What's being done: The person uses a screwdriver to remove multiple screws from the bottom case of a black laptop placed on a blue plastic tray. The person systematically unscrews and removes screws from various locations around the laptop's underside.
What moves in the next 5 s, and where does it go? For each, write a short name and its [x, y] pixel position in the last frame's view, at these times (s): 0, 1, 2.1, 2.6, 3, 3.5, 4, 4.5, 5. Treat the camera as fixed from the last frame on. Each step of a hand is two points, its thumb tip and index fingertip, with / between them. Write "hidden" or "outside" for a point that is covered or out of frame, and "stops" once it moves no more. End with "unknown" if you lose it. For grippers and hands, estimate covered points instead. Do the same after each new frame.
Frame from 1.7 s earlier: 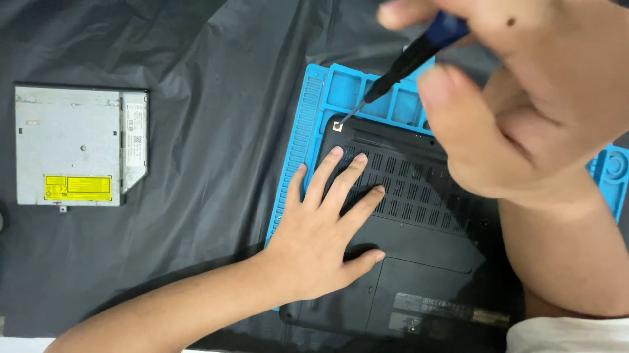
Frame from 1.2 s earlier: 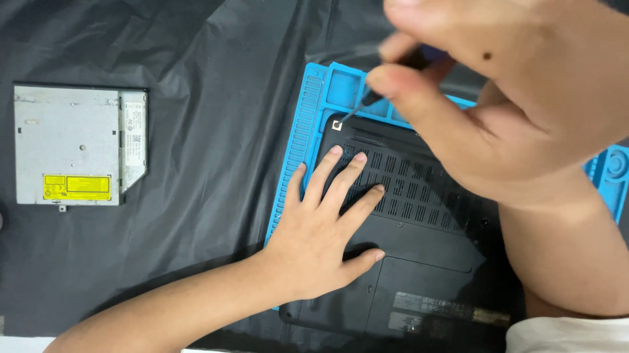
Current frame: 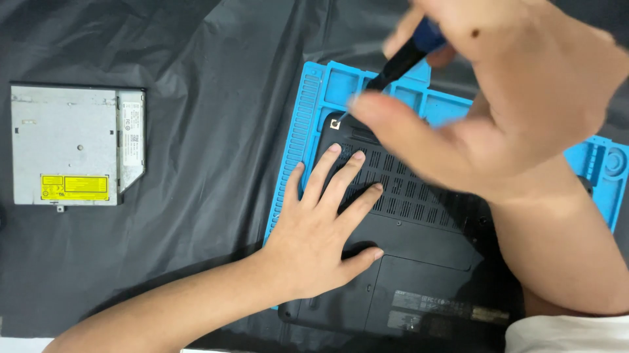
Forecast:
black and blue screwdriver: [396, 68] [409, 69] [399, 74] [387, 74] [388, 73] [401, 77] [393, 80] [384, 59] [385, 66]
right hand: [409, 81]/[420, 9] [368, 75]/outside [377, 81]/[405, 3] [373, 91]/[392, 11] [404, 99]/[427, 16] [380, 86]/[400, 11] [366, 98]/[393, 2] [397, 79]/outside [418, 70]/[406, 7]

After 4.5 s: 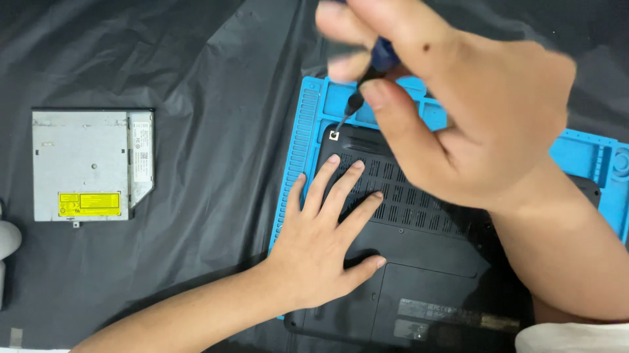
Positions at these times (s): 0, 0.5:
right hand: [383, 98]/[381, 26] [400, 89]/[378, 37]

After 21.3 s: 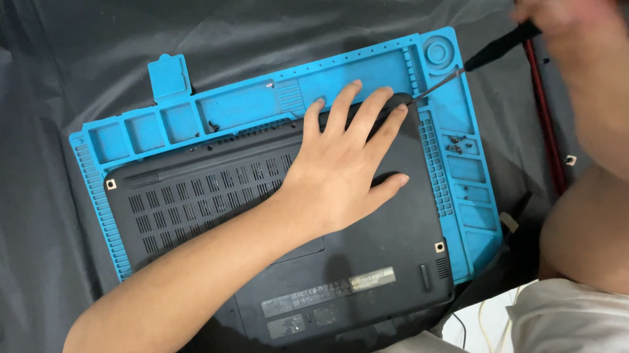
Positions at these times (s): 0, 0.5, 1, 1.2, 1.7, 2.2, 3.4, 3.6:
black and blue screwdriver: hidden hidden [481, 66] [487, 50] [478, 59] [479, 62] stops

